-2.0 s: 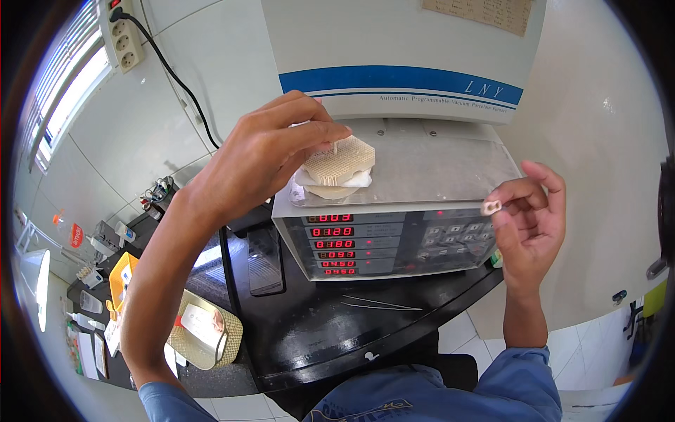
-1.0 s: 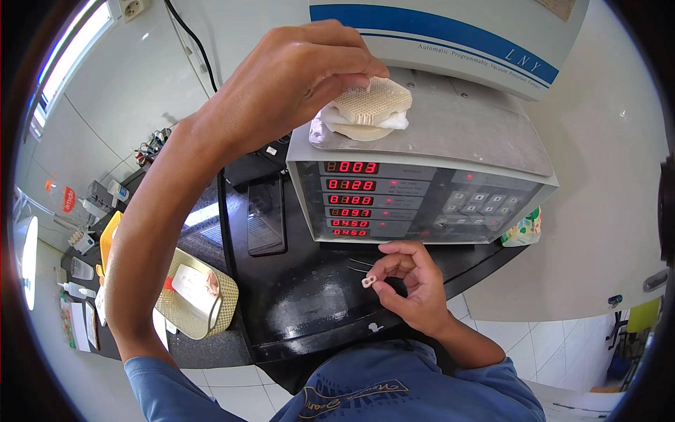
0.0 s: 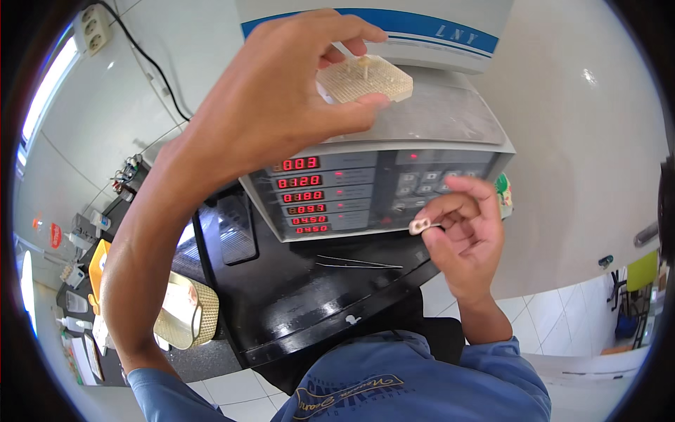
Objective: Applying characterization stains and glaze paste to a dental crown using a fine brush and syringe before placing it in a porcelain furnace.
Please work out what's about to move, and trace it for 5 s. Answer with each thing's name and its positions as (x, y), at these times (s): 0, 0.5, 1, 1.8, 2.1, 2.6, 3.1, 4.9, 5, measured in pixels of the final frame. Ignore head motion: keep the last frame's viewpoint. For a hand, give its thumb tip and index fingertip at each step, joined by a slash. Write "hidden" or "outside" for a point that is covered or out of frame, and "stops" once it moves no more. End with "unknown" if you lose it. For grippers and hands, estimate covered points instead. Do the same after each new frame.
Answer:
white two-unit dental bridge: (420, 225) (422, 232) (424, 239) (319, 290) (319, 294) (317, 300) (318, 298) (396, 99) (382, 95)
beige honeycomb firing tray: (365, 81) (409, 109) stops
small crown on a firing peg: (365, 65) (410, 96) (400, 128) hidden hidden hidden hidden (417, 85) (429, 76)
left hand: (367, 100)/(381, 40) (410, 126)/(418, 66) (294, 173)/(279, 60) (294, 313)/(279, 296) (302, 315)/(285, 295) (319, 308)/(311, 294) (319, 306)/(313, 295) (376, 100)/(388, 95) (356, 105)/(376, 94)

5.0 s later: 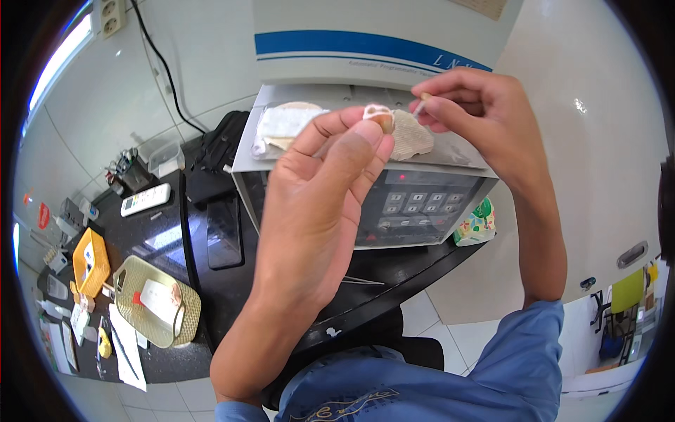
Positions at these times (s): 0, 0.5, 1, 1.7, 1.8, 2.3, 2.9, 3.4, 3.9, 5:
white two-unit dental bridge: (379, 117) (241, 283) (236, 276) (253, 264) (250, 265) (251, 261) (244, 264) (240, 273) (237, 282) (222, 272)
small crown on a firing peg: (423, 102) (275, 306) (259, 302) (261, 313) (261, 315) hidden hidden (266, 310) hidden (258, 312)
left hand: (355, 124)/(373, 115) (234, 290)/(239, 280) (231, 281)/(241, 269) (245, 270)/(256, 260) (242, 270)/(255, 260) (244, 266)/(256, 257) (239, 269)/(246, 261) (236, 281)/(238, 270) (233, 291)/(234, 275) (219, 278)/(221, 270)
right hand: (434, 104)/(423, 103) (299, 300)/(294, 294) (283, 302)/(277, 295) (282, 316)/(276, 309) (282, 315)/(275, 308) (279, 317)/(277, 312) (280, 311)/(275, 306) (281, 311)/(275, 304) (279, 318)/(275, 310) (272, 312)/(269, 305)

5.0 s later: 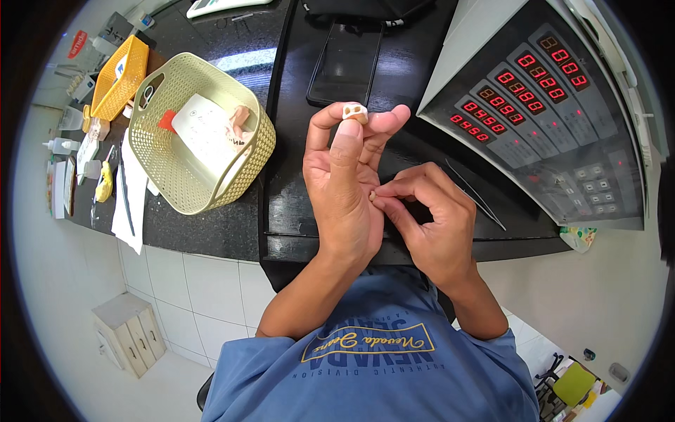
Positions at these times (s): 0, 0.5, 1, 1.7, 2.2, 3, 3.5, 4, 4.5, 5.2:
white two-unit dental bridge: (354, 113) (341, 117) (374, 162) (486, 183) (520, 201) (552, 207) (603, 227) (552, 208) (443, 164) (210, 268)
small crown on a firing peg: (373, 196) (397, 175) stops
left hand: (347, 121)/(352, 109) (335, 127)/(346, 111) (370, 170)/(369, 153) (486, 199)/(488, 178) (512, 216)/(522, 201) (544, 224)/(552, 212) (562, 221)/(567, 215) (471, 220)/(473, 205) (431, 193)/(425, 148) (212, 275)/(194, 257)
right hand: (383, 202)/(390, 192) (411, 182)/(414, 178) (448, 168)/(450, 157) (482, 206)/(495, 161) (506, 217)/(529, 179) (545, 221)/(556, 188) (601, 236)/(605, 213) (555, 220)/(547, 193) (450, 186)/(449, 158) outside

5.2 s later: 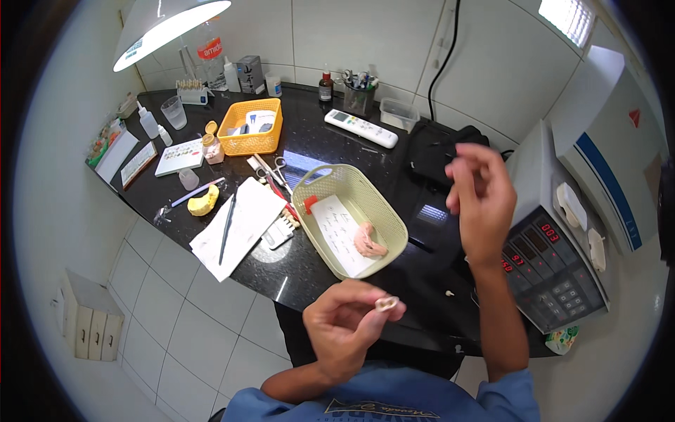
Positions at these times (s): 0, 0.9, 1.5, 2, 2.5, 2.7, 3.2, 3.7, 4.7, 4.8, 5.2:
white two-unit dental bridge: (386, 304) (232, 269) (388, 265) (465, 311) (454, 359) (434, 353) (427, 379) (437, 336) (417, 319) (412, 320) (412, 325)
white paste syringe: hidden (371, 54) (458, 236) (452, 293) (444, 319) (433, 317) (420, 324) (392, 302) (468, 322) (467, 323) (458, 325)
translucent syringe cap: hidden hidden (415, 199) (450, 264) (448, 296) (439, 292) (430, 270) (413, 272) stops
left hand: (381, 309)/(378, 296) (233, 268)/(232, 262) (377, 284)/(393, 252) (459, 314)/(461, 308) (447, 363)/(455, 354) (427, 357)/(433, 349) (418, 379)/(427, 363) (432, 344)/(432, 324) (410, 324)/(414, 313) (403, 325)/(408, 315) (404, 326)/(406, 318)
right hand: (463, 160)/(456, 169) (369, 41)/(381, 39) (480, 265)/(493, 244) (444, 347)/(462, 334) (455, 288)/(445, 292) (447, 282)/(436, 291) (445, 265)/(441, 265) (431, 324)/(436, 312) (494, 326)/(489, 317) (494, 324)/(489, 317) (484, 319)/(484, 314)

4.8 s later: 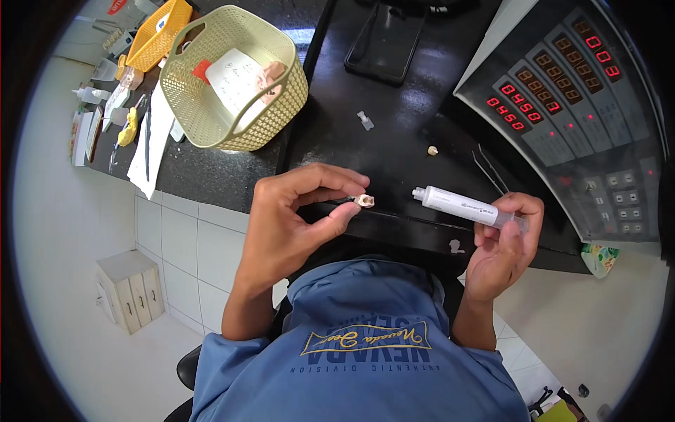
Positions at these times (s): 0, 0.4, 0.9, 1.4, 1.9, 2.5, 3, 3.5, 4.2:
white two-unit dental bridge: (365, 200) (370, 208) (375, 208) (384, 213) (388, 213) (389, 214) stops
white paste syringe: (466, 208) (450, 210) (447, 218) (447, 218) (448, 223) (450, 224) stops
left hand: (350, 209)/(357, 191) (357, 210)/(359, 196) (365, 216)/(365, 197) (370, 221)/(373, 202) (370, 221)/(376, 203) (369, 222)/(377, 203) stops
right hand: (511, 218)/(505, 202) (494, 206)/(496, 195) (494, 199)/(497, 202) (498, 198)/(495, 206) (505, 197)/(499, 208) stops

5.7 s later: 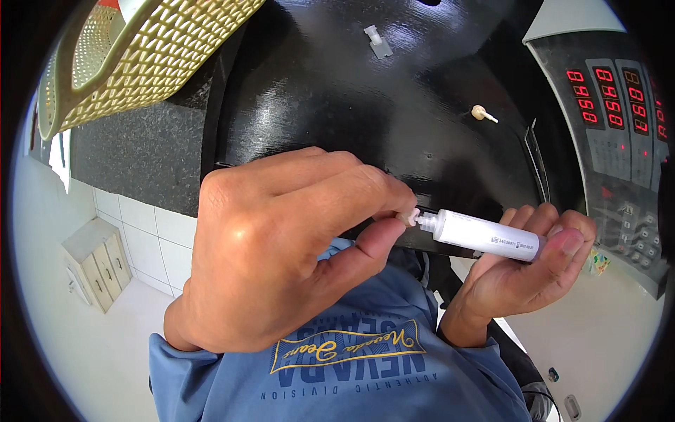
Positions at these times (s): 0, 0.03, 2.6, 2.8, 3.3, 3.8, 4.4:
white two-unit dental bridge: (409, 216) (409, 216) hidden (408, 222) (366, 213) (375, 202) (385, 190)
white paste syringe: (484, 235) (484, 235) (482, 237) (483, 237) (577, 176) (439, 126) (402, 156)
right hand: (581, 228)/(557, 221) (582, 229)/(557, 222) (581, 240)/(554, 233) (582, 239)/(555, 234) (548, 238)/(574, 229) (447, 187)/(477, 174) (540, 192)/(557, 178)

